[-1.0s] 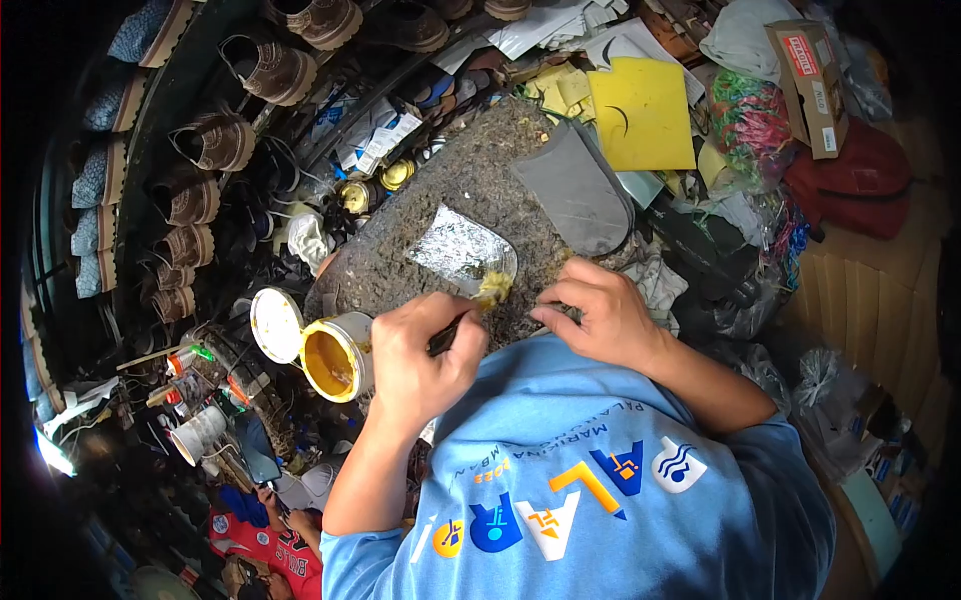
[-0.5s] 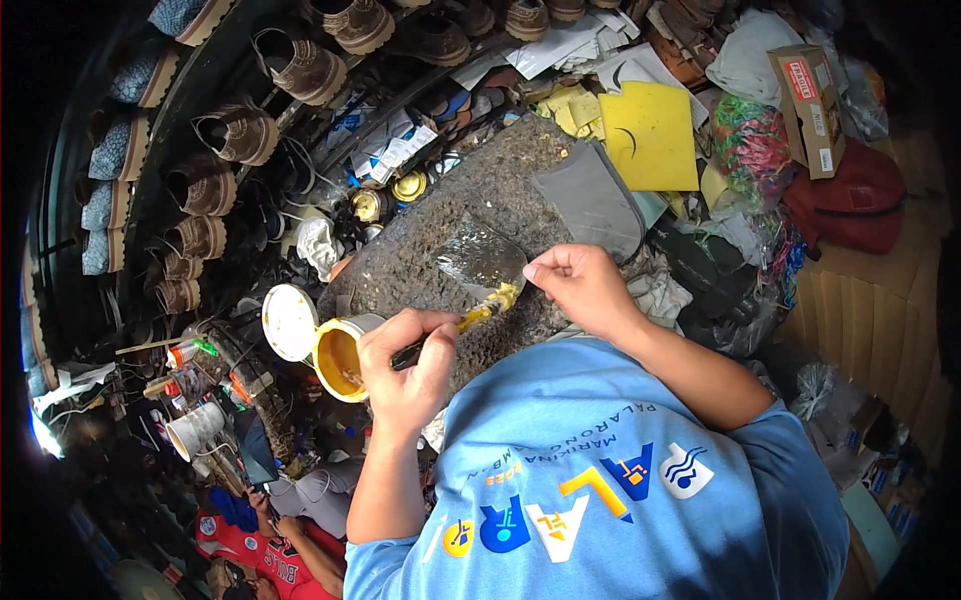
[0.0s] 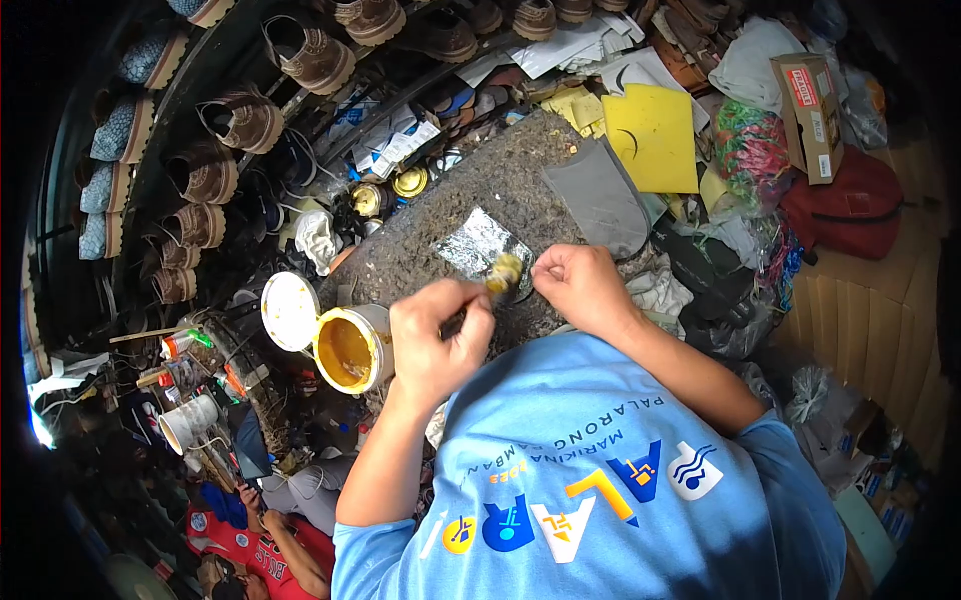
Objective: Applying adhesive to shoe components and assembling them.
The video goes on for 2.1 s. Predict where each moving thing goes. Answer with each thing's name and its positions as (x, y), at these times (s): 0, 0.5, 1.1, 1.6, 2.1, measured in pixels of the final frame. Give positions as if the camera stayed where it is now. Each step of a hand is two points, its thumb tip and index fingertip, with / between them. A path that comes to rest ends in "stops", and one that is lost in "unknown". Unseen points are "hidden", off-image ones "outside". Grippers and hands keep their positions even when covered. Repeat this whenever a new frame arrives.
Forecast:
glue brush with yellow-coated bristles: (490, 291) (465, 316) (472, 310) (505, 298) (436, 292)
left hand: (478, 303)/(481, 293) (451, 333)/(455, 323) (455, 326)/(462, 314) (497, 318)/(501, 310) (426, 305)/(428, 296)

